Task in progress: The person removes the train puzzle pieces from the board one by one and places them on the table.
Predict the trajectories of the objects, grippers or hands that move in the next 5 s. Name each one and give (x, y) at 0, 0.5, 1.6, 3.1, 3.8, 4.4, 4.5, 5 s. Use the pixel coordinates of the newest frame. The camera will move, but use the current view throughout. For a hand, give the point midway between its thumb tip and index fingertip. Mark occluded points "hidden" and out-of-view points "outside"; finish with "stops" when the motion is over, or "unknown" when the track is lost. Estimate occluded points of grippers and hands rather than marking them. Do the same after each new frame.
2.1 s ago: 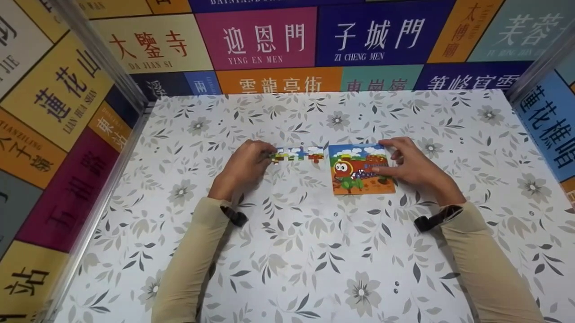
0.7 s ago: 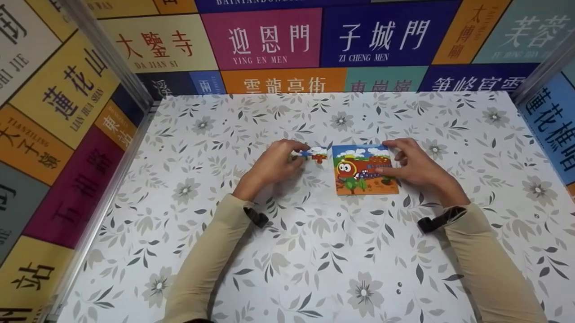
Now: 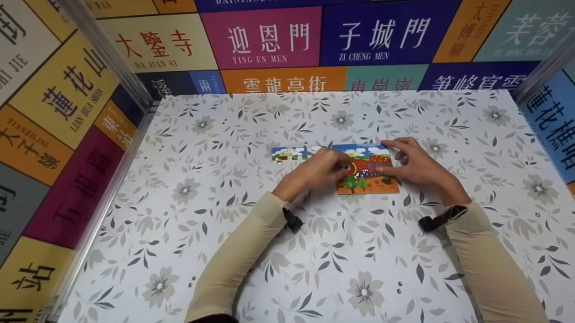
left hand: (356, 164) (375, 164) (381, 164) (382, 162) stops

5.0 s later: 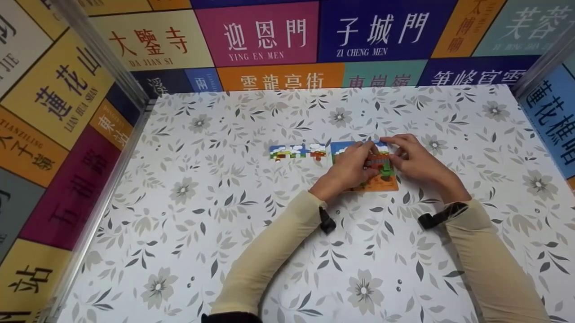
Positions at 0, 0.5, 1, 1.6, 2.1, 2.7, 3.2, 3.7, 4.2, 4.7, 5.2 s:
puzzle piece with red carriage and green cactus: (383, 166) (381, 164) (373, 156) (355, 149) (338, 157) (325, 163) (322, 168) (320, 168) (320, 168) hidden hidden
left hand: (384, 158) (383, 159) (376, 149) (356, 147) (341, 152) (330, 160) (327, 165) (322, 167) (324, 165) (335, 165) (349, 167)

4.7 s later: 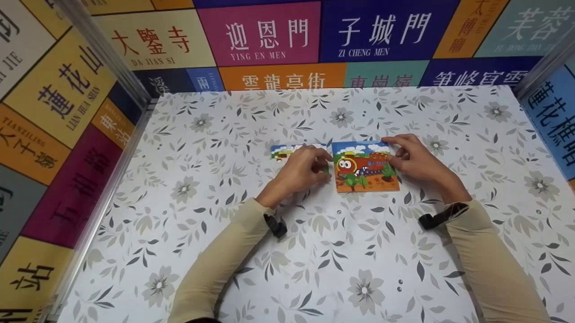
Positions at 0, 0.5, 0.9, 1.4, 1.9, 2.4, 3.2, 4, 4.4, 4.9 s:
left hand: (336, 165) (351, 167) (357, 164) (365, 163) (367, 160) (368, 160) (367, 156) (367, 160) stops

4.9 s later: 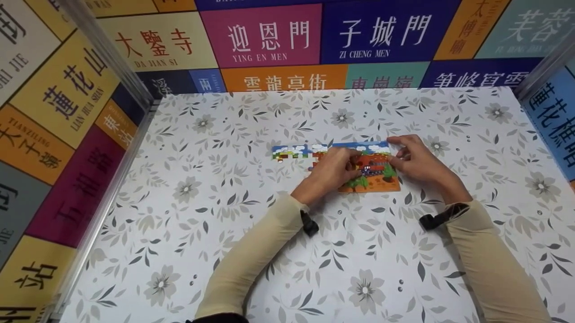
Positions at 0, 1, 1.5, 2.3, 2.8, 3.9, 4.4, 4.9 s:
puzzle piece with red train body and blue wheels: (366, 166) (351, 156) (335, 155) (313, 163) (306, 165) (302, 168) stops
left hand: (368, 162) (355, 148) (339, 148) (315, 156) (306, 159) (303, 166) (306, 161) (337, 169)

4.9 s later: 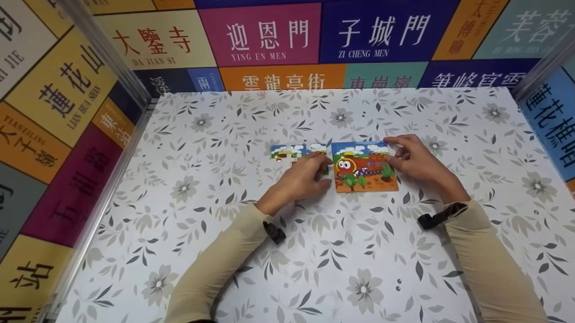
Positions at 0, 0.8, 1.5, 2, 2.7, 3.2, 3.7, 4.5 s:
left hand: (335, 169) (346, 160) (348, 161) (350, 160) (352, 162) (355, 165) (355, 162) (348, 154)

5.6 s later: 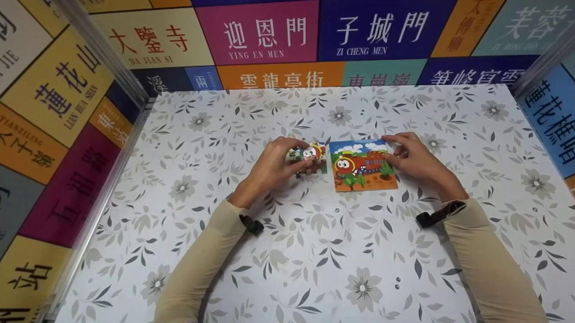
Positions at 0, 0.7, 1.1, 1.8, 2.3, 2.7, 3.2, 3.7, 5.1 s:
puzzle piece with cartoon train face: (309, 154) (290, 157) (284, 158) (280, 164) stops
left hand: (316, 150) (295, 154) (290, 154) (285, 163) (282, 168) (281, 167) (285, 162) (306, 166) (373, 182)

